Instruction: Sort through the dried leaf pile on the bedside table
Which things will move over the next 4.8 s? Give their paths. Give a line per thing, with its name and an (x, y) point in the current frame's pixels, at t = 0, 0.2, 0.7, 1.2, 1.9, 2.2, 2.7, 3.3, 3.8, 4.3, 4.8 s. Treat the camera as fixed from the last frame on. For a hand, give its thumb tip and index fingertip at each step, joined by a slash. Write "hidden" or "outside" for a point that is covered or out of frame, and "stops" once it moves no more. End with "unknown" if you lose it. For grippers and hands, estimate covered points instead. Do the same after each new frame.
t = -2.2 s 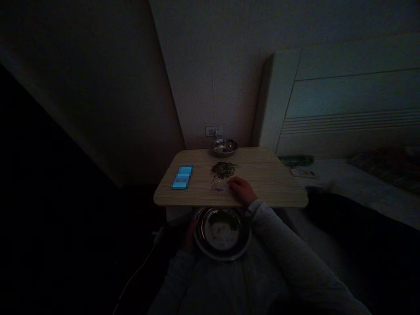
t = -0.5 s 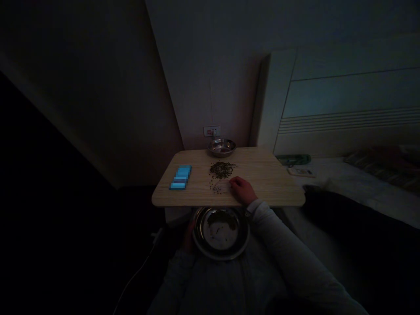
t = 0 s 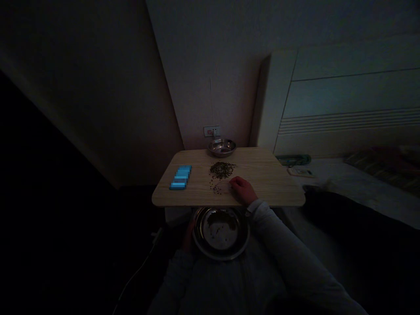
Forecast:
clear plastic scraper card: (222, 187) (223, 187) (223, 187) (223, 187) (220, 193) (221, 197) (222, 186) (222, 187) (221, 190) (220, 195) (221, 191)
right hand: (231, 183)/(230, 185) (232, 183)/(230, 185) (232, 183)/(230, 185) (232, 183)/(230, 185) (229, 189)/(228, 190) (228, 191)/(228, 193) (231, 185)/(230, 186) stops

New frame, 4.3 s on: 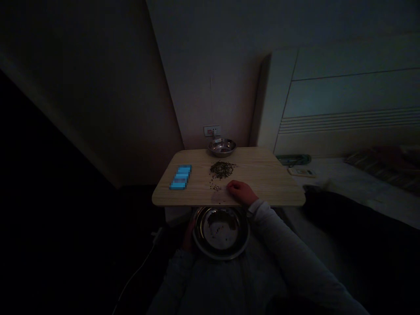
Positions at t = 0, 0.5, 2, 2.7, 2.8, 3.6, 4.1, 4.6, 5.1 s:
clear plastic scraper card: (220, 195) (221, 191) (219, 196) (223, 185) (223, 185) (219, 195) (225, 185) stops
right hand: (229, 190)/(227, 191) (229, 187)/(228, 189) (226, 191)/(223, 192) (231, 182)/(228, 182) (231, 183)/(228, 183) (227, 192)/(226, 192) (234, 181)/(232, 183) stops

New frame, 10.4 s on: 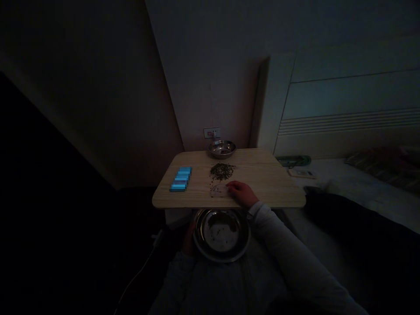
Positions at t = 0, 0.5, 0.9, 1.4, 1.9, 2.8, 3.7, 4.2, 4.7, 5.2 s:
clear plastic scraper card: (219, 191) (220, 192) (221, 193) (220, 198) (218, 195) (228, 185) stops
right hand: (229, 189)/(225, 187) (230, 190)/(225, 189) (230, 190)/(226, 190) (229, 192)/(226, 193) (228, 191)/(223, 190) (237, 182)/(233, 182) (237, 184)/(233, 184) (238, 185)/(235, 186) (238, 184)/(234, 185) (235, 185)/(232, 185)

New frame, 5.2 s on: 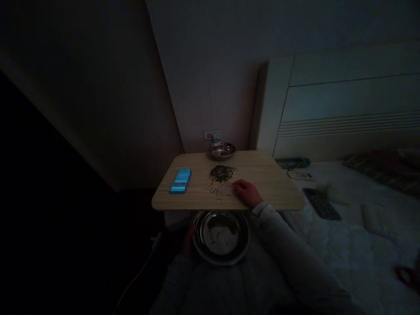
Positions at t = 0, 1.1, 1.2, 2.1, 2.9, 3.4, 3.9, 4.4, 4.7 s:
clear plastic scraper card: (226, 189) (226, 189) (225, 190) (224, 195) (225, 201) (231, 182) (228, 187) stops
right hand: (235, 187)/(231, 187) (235, 187)/(232, 187) (235, 187)/(231, 187) (233, 192)/(229, 192) (232, 196)/(230, 197) (240, 182)/(238, 182) (237, 186)/(234, 184) stops

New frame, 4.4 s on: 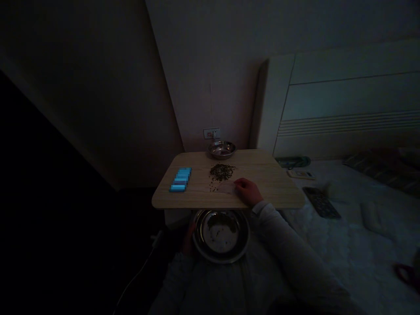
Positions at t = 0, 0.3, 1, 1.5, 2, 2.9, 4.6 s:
clear plastic scraper card: (227, 186) (228, 185) (226, 187) (230, 184) (234, 182) (243, 166) (224, 187)
right hand: (236, 187)/(233, 185) (237, 185)/(234, 183) (236, 185)/(232, 184) (238, 184)/(235, 182) (242, 183)/(239, 181) (252, 166)/(251, 165) (232, 184)/(229, 184)

